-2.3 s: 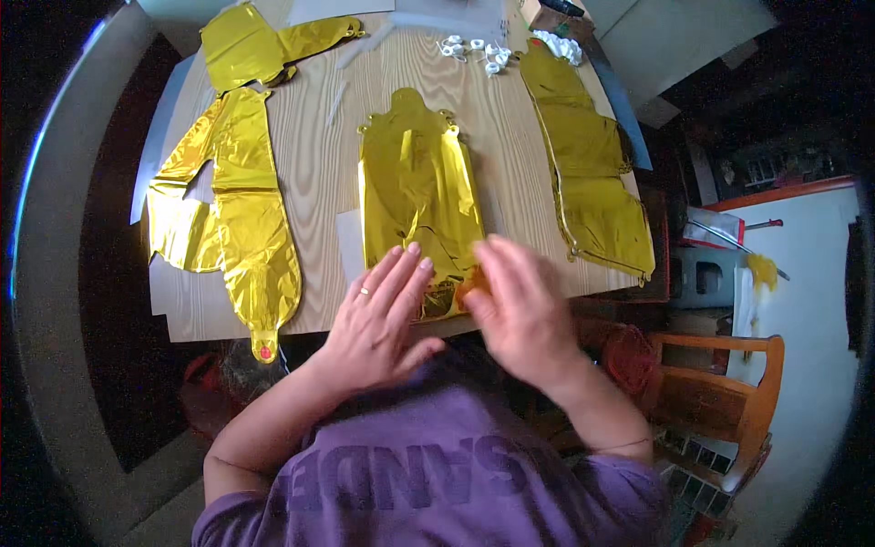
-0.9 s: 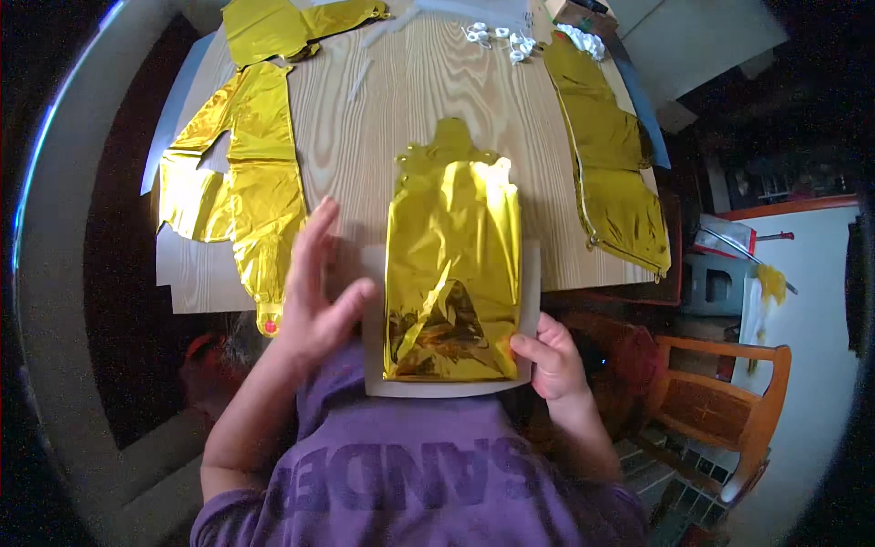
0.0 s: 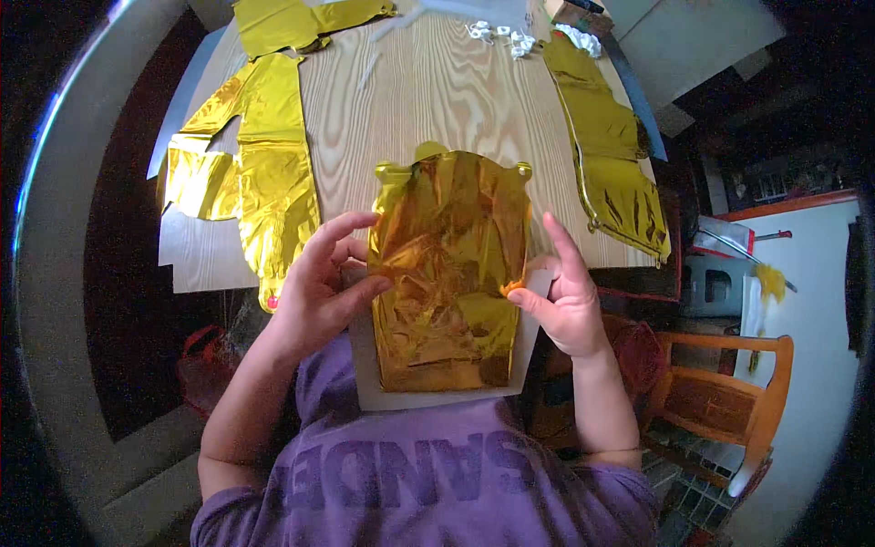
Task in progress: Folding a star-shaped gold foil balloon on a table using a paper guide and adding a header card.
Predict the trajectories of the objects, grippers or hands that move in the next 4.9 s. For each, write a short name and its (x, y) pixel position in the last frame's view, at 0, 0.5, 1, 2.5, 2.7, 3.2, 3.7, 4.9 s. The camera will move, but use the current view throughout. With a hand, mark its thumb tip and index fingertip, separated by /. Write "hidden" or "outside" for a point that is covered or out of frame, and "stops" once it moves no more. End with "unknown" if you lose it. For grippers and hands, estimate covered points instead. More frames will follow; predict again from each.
gold foil balloon: (448, 273) (447, 289) (467, 363) (441, 260) (443, 255) (436, 257) (445, 249) (468, 214)
white header card: (444, 342) (449, 349) (467, 385) (444, 277) (446, 272) (443, 273) (449, 264) (467, 233)
left hand: (386, 288)/(373, 207) (391, 303)/(397, 267) (388, 378)/(361, 362) (479, 199)/(449, 197) (481, 198)/(455, 196) (487, 185)/(467, 183) (459, 180)/(441, 185) (432, 214)/(431, 221)
right hand: (510, 296)/(543, 212) (520, 305)/(513, 271) (568, 372)/(578, 359) (508, 293)/(505, 293) (510, 291)/(510, 285) (501, 294)/(504, 282) (510, 289)/(514, 277) (536, 264)/(561, 237)

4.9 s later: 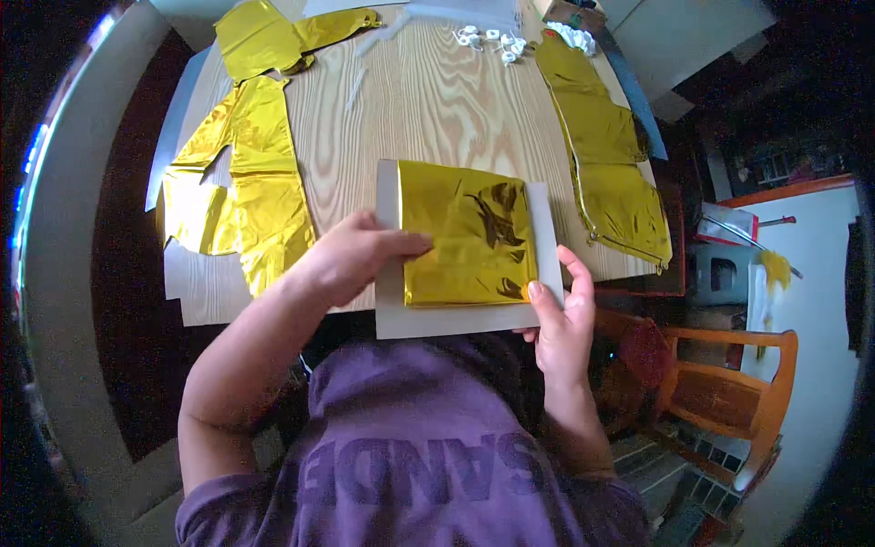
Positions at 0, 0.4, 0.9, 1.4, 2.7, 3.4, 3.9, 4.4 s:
gold foil balloon: (465, 237) (442, 234) (457, 227) (435, 234) (418, 251) (409, 239) (424, 230) (413, 229)
white header card: (465, 257) (446, 257) (446, 255) (441, 252) (427, 314) stops
left hand: (428, 242)/(428, 245) (373, 236)/(348, 261) (456, 239)/(439, 169) (431, 167)/(427, 167) (411, 181)/(402, 152) (413, 261)/(373, 189) (448, 290)/(415, 208) (434, 366)/(435, 277)
right hand: (535, 283)/(559, 252) (506, 276)/(511, 248) (504, 269)/(510, 243) (504, 269)/(514, 237) (417, 236)/(442, 172) (423, 236)/(446, 170) (428, 235)/(449, 170) unknown

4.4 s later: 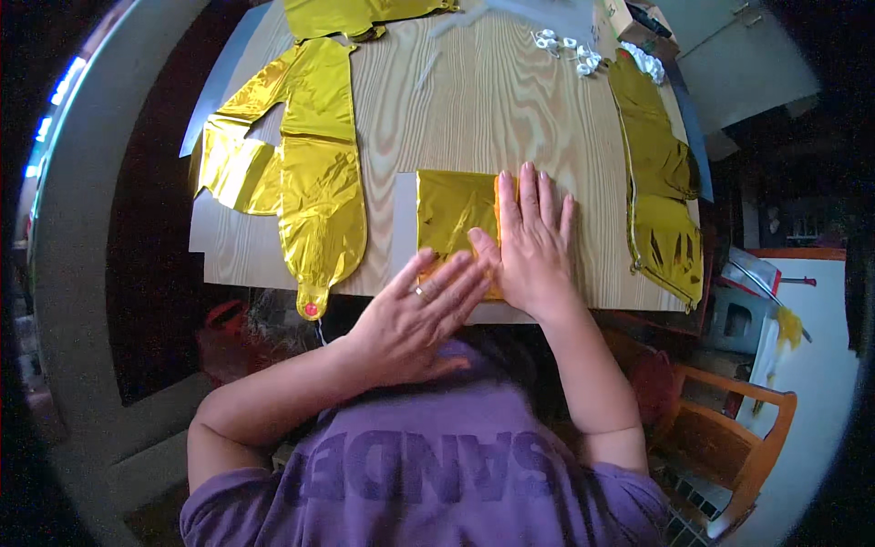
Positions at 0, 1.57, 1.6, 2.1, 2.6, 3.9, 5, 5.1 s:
gold foil balloon: (468, 226) (493, 236) (493, 236) (492, 238) (492, 232) (488, 258) (500, 243) (497, 245)
white header card: (405, 226) (475, 313) (475, 313) (653, 268) (525, 146) (477, 244) (427, 267) (427, 267)
small white ribbon roll: hidden hidden hidden hidden hidden hidden (576, 138) (583, 168)
left hand: (462, 366)/(482, 279) (484, 243)/(483, 184) (484, 243)/(483, 184) (486, 248)/(479, 183) (487, 248)/(480, 182) (440, 292)/(445, 231) (472, 268)/(476, 207) (472, 266)/(475, 204)

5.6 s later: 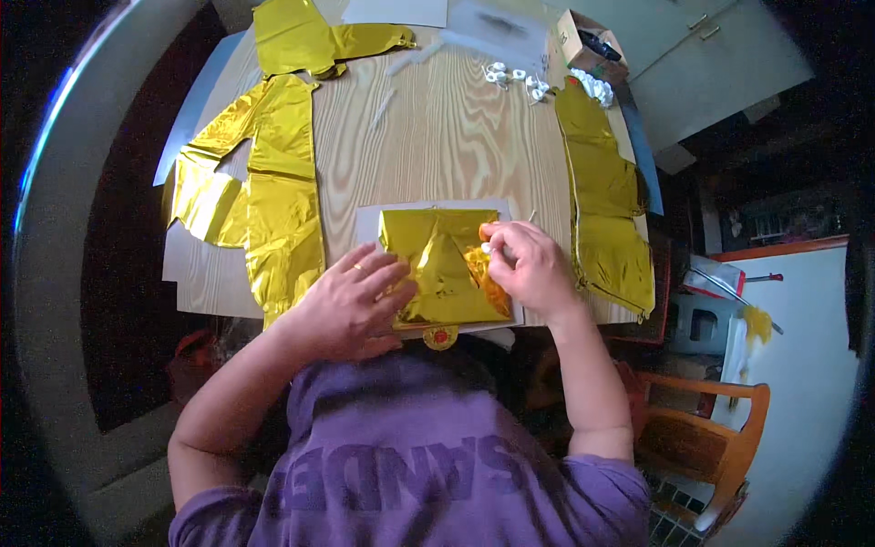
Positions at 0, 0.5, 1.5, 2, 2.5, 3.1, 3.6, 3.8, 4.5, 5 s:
gold foil balloon: (444, 268) (444, 265) (450, 234) (457, 224) (463, 225) (461, 228) (463, 235) (465, 270) (469, 244) (467, 237)
white header card: (369, 230) (369, 230) (369, 230) (369, 230) (369, 230) (369, 230) (369, 230) (383, 308) (384, 296) (384, 296)
small white ribbon roll: (487, 248) (484, 246) (457, 270) (445, 245) (433, 242) (430, 239) (430, 239) (430, 239) (430, 239) hidden
left hand: (396, 341)/(414, 287) (401, 336)/(429, 299) (412, 201)/(401, 197) (417, 202)/(407, 199) (417, 203)/(408, 201) (414, 206)/(405, 202) (416, 211)/(405, 207) (417, 238)/(419, 236) (419, 219)/(401, 217) (423, 224)/(428, 216)
right hand: (496, 251)/(501, 245) (493, 248)/(498, 241) (478, 270)/(478, 261) (462, 264)/(460, 246) (401, 280)/(417, 271) (470, 260)/(477, 252) (468, 318)/(465, 269) (487, 347)/(475, 304) (475, 333)/(466, 320) (473, 238)/(495, 234)

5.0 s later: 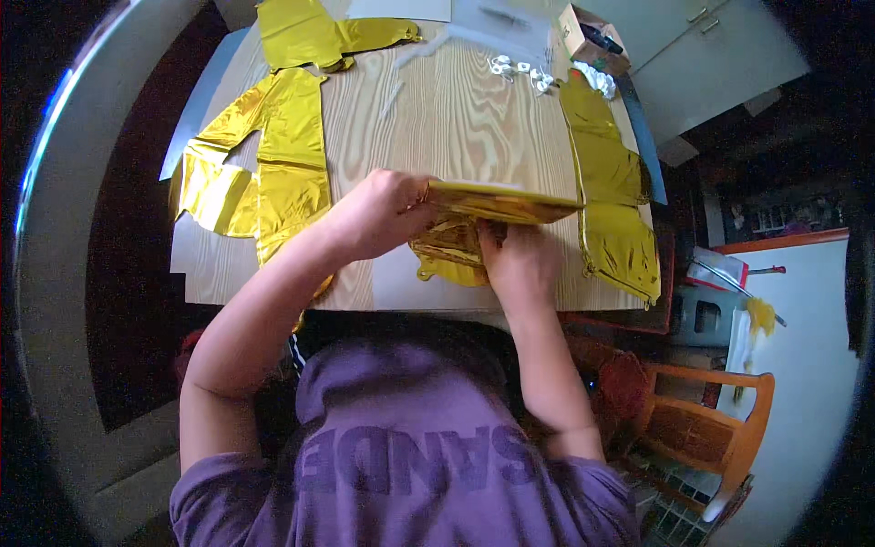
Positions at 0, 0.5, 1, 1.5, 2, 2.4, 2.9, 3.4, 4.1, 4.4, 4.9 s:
gold foil balloon: (476, 223) (479, 246) (456, 254) (446, 240) (439, 241) (436, 241) (437, 243) (432, 246) (426, 253) (434, 250) (435, 251)
white header card: (399, 280) (399, 280) (399, 280) (390, 263) (374, 265) stops
left hand: (433, 209)/(437, 202) (433, 263)/(447, 244) (392, 262)/(421, 190) (416, 201)/(411, 171) (398, 191)/(399, 172) (379, 193)/(389, 171) (380, 192)/(387, 181) (385, 195)/(386, 202) (385, 209)/(380, 216) (378, 206)/(377, 218) (385, 209)/(379, 212)
right hand: (482, 224)/(503, 220) (565, 241)/(566, 224) (470, 253)/(493, 200) (453, 223)/(492, 182) (453, 234)/(474, 180) unknown

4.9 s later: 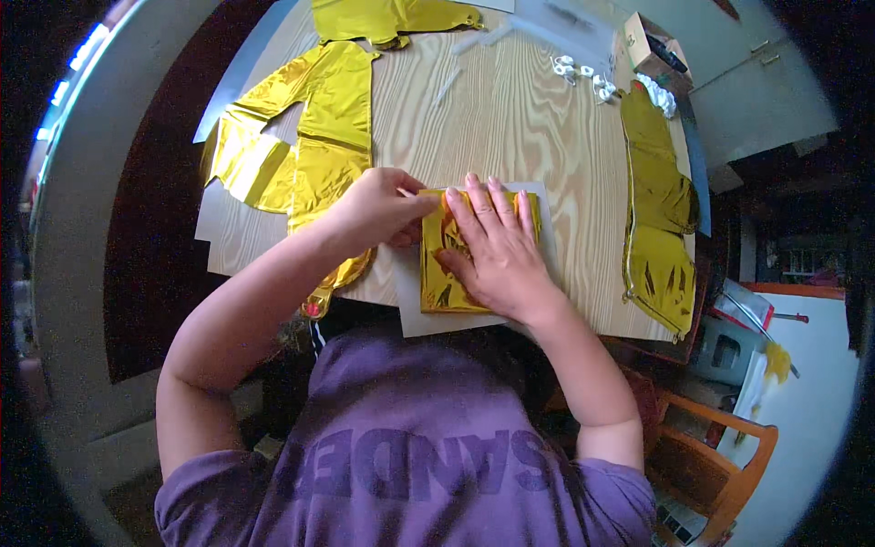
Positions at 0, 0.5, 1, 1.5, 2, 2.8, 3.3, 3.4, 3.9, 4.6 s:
white header card: (410, 280) (410, 280) (432, 328) (458, 327) (553, 260) stops
left hand: (429, 202)/(423, 202) (426, 196)/(417, 171) (407, 230)/(411, 182) (458, 273)/(449, 201) (462, 279)/(453, 204) stops
right hand: (443, 253)/(453, 189) (490, 243)/(505, 190) (486, 249)/(496, 193) (537, 227)/(546, 176) (505, 239)/(505, 200) (532, 205)/(525, 200) (525, 205)/(522, 207) (523, 204)/(523, 208) (531, 204)/(534, 202) (532, 206)/(535, 207)

